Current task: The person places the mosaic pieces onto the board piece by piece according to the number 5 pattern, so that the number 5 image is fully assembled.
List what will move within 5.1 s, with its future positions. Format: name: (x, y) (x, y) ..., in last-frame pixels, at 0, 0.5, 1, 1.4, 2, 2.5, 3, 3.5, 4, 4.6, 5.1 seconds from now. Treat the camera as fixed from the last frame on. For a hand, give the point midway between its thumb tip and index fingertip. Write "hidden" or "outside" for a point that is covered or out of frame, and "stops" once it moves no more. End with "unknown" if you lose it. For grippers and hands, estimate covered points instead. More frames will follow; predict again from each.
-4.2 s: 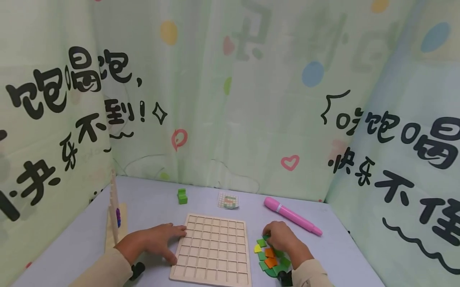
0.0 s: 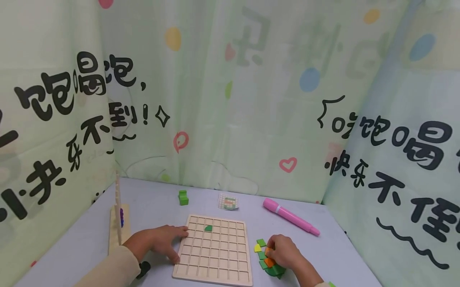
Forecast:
orange square tile: (269, 251) (260, 242) (228, 236) (217, 234) (207, 233) stops
right hand: (271, 248) (264, 238) (236, 232) (224, 231) (215, 229) (213, 230) (222, 234) (250, 240) (266, 252) (272, 259) (272, 256)

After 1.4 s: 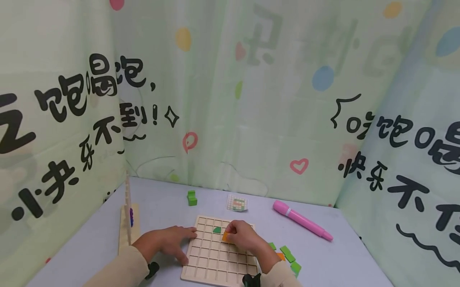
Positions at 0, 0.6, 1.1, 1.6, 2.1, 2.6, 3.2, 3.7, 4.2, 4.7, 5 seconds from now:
orange square tile: (226, 237) (216, 235) stops
orange square tile: (282, 266) (282, 266) (282, 266) (282, 266) (282, 266) (281, 266) (281, 266) (280, 265) (265, 256) (239, 249) (223, 245)
right hand: (233, 233) (224, 231) (221, 232) (230, 237) (259, 244) (276, 257) (283, 265) (283, 261) (269, 252) (243, 245) (230, 241)

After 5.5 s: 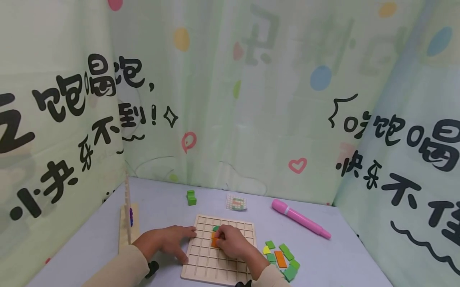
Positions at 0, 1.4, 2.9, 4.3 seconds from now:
orange square tile: (279, 255) (279, 255) (281, 256) (238, 246)
right hand: (222, 238) (241, 243) (284, 253) (244, 242)

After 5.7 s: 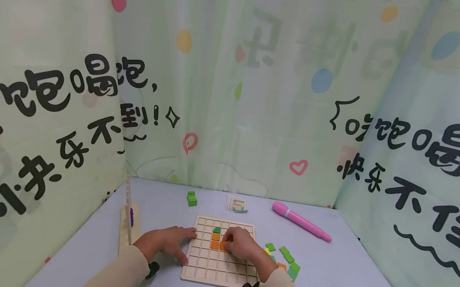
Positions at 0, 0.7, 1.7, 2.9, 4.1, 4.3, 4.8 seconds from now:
orange square tile: (282, 266) (282, 266) (282, 266) (276, 254) (233, 247) stops
right hand: (230, 241) (236, 241) (280, 256) (280, 252) (240, 242) stops

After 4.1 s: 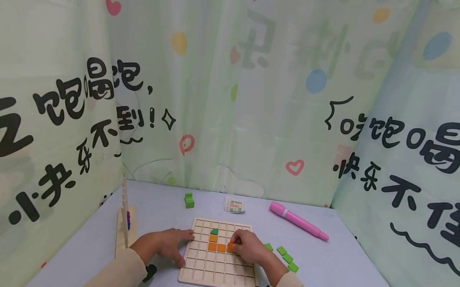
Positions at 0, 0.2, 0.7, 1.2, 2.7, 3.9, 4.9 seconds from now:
light green square tile: (269, 247) (269, 247) (269, 247) (269, 247) (270, 247) (236, 233) (221, 232)
right hand: (237, 243) (237, 243) (235, 244) (236, 245) (274, 245) (243, 228) (229, 228)

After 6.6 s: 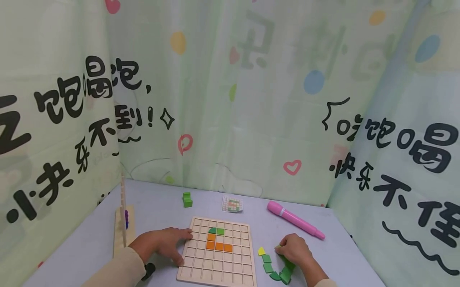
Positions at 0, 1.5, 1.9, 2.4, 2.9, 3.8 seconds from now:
light green square tile: (279, 250) (231, 231) stops
right hand: (283, 247) (238, 227) (235, 227) (234, 228) (246, 230) (288, 252)

